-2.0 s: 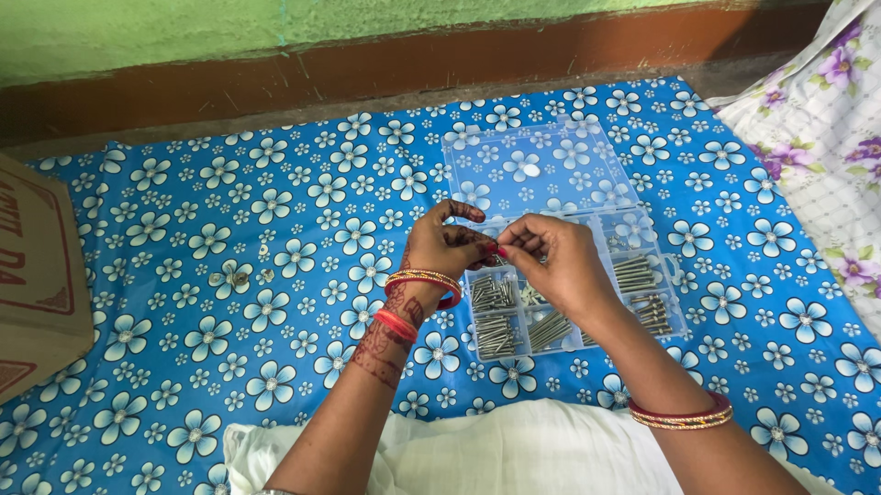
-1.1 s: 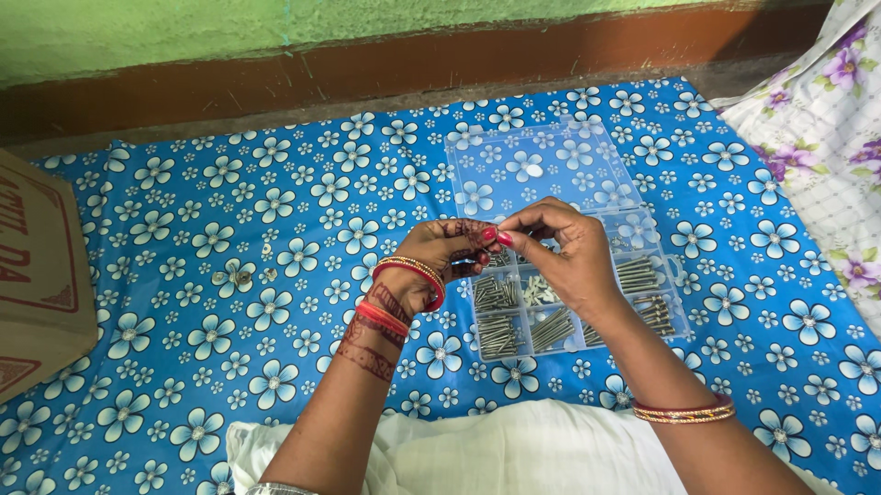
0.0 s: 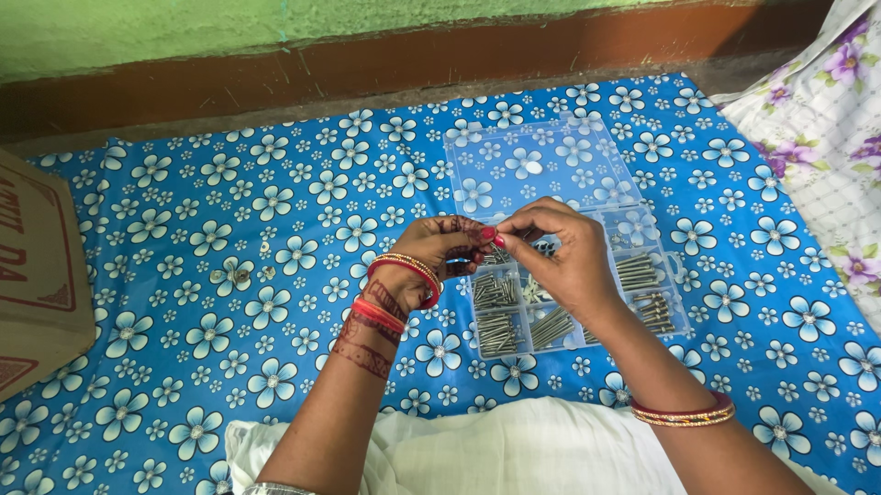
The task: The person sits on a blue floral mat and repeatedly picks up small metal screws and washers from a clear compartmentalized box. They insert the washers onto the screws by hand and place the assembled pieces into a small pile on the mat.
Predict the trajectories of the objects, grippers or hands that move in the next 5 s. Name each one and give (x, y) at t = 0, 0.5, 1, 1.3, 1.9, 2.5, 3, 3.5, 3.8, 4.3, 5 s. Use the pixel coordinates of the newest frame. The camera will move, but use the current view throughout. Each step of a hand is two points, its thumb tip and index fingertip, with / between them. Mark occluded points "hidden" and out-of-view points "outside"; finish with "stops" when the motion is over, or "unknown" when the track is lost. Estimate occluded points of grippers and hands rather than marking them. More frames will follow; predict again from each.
left hand: (483, 235)/(482, 236) (490, 236)/(481, 246) (422, 269)/(419, 267) (419, 280)/(413, 275) (421, 286)/(407, 276) (483, 229)/(473, 213) (495, 222)/(499, 221) (489, 232)/(490, 231) (490, 235)/(488, 232) (486, 232)/(490, 233) (483, 228)/(489, 228)
right hand: (502, 240)/(504, 230) (538, 230)/(535, 226) (630, 228)/(636, 231) (593, 218)/(597, 217) (522, 238)/(523, 234) (499, 240)/(494, 228) (508, 233)/(508, 223) (503, 240)/(498, 225) (506, 237)/(496, 225) (508, 234)/(502, 222) (509, 231)/(503, 219)

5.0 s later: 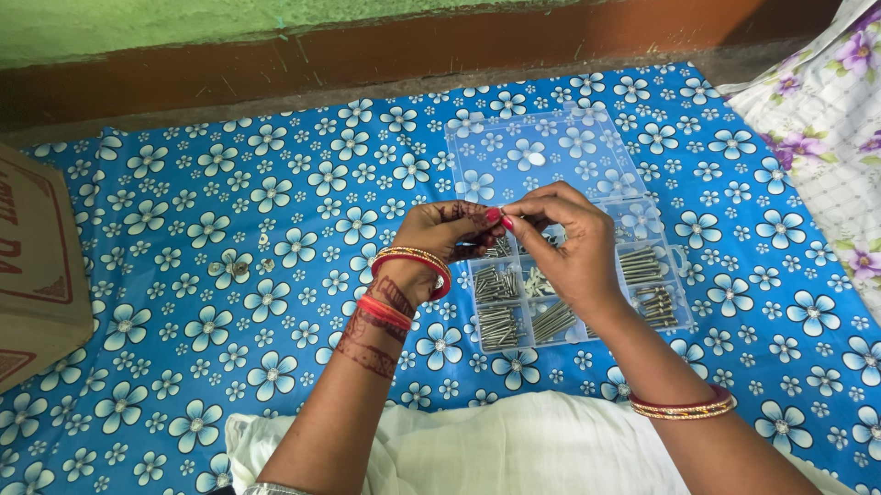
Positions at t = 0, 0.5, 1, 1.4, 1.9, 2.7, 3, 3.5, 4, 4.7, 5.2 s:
left hand: (484, 219)/(491, 219) (489, 226)/(490, 225) (427, 246)/(429, 244) (427, 261)/(425, 252) (422, 262)/(419, 258) (487, 222)/(478, 183) (490, 214)/(491, 205) (485, 219)/(492, 217) (484, 214)/(488, 220) (489, 222)/(486, 224) (484, 222)/(490, 223)
right hand: (511, 223)/(505, 210) (507, 230)/(502, 215) (611, 208)/(613, 202) (638, 211)/(641, 210) (590, 192)/(587, 188) (506, 228)/(501, 217) (509, 222)/(508, 213) (512, 220)/(508, 209) (508, 224)/(506, 212) (505, 231)/(503, 217) (509, 223)/(501, 209)

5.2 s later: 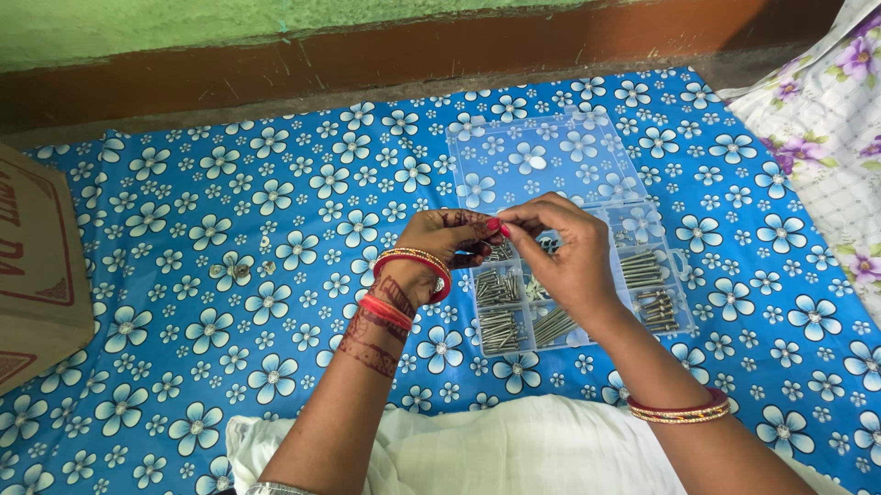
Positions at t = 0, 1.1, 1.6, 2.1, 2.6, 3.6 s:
small metal screw: (498, 226) (499, 223) (464, 221) hidden hidden hidden
left hand: (484, 227)/(490, 229) (484, 223)/(490, 224) (462, 219)/(461, 223) (428, 267)/(418, 262) (446, 254)/(438, 251) (492, 226)/(480, 206)
right hand: (508, 229)/(501, 214) (510, 228)/(506, 217) (590, 206)/(593, 201) (638, 210)/(642, 205) (531, 223)/(529, 212) (507, 237)/(504, 228)

